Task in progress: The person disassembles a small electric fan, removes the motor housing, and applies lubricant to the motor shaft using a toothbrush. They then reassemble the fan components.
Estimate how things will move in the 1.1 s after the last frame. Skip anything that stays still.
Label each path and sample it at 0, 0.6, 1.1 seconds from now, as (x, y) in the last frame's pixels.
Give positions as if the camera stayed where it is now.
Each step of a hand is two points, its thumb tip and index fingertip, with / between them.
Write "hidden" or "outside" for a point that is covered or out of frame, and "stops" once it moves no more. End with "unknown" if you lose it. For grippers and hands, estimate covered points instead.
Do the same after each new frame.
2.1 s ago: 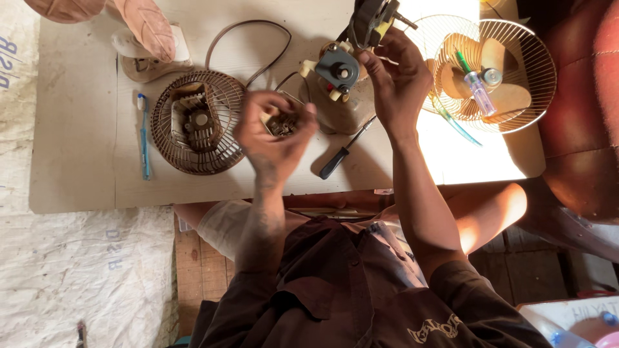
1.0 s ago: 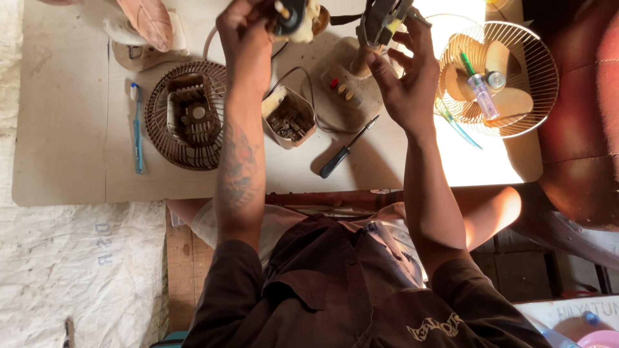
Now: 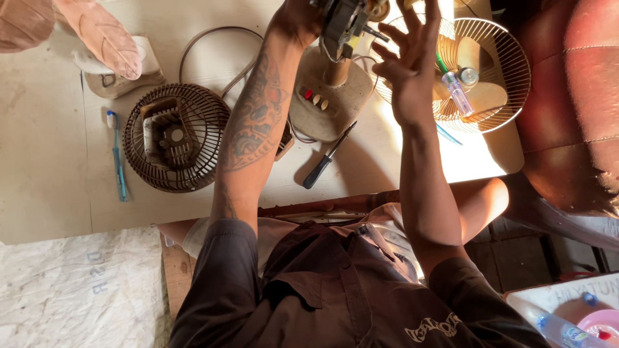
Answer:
grey motor cover with cream gearbox: (375, 9) (385, 22) hidden
left hand: (328, 7)/outside (291, 42)/outside unknown
right hand: (384, 65)/outside (413, 21)/outside (398, 13)/(385, 25)

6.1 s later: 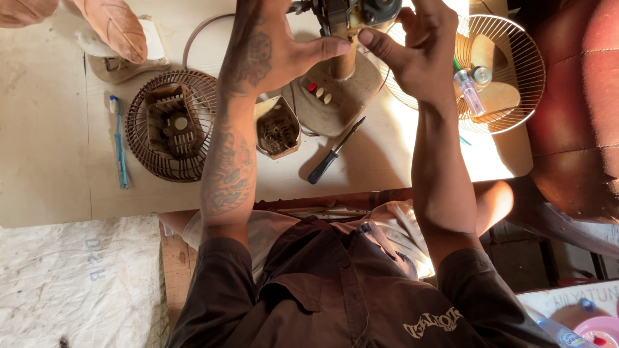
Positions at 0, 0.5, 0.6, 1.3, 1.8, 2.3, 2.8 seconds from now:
grey motor cover with cream gearbox: (379, 11) (384, 8) (387, 8) (367, 1) (349, 5) outside (371, 1)
right hand: (362, 35)/outside (370, 38)/outside (371, 38)/outside (378, 12)/outside (381, 7)/outside (372, 16)/outside (383, 9)/(420, 8)

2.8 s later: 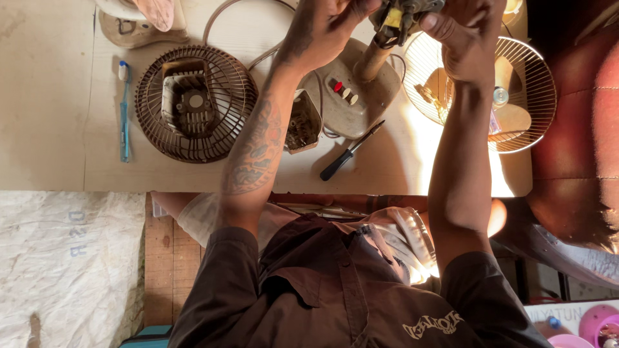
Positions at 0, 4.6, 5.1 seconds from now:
small fan body with motor and push-button base: (373, 56) (389, 58) (387, 60)
grey motor cover with cream gearbox: (414, 7) (402, 16) (407, 20)
left hand: (372, 2)/(359, 11) (386, 1)/(378, 12) outside/(383, 12)
right hand: (425, 18)/(461, 23) (418, 48)/outside (421, 55)/outside

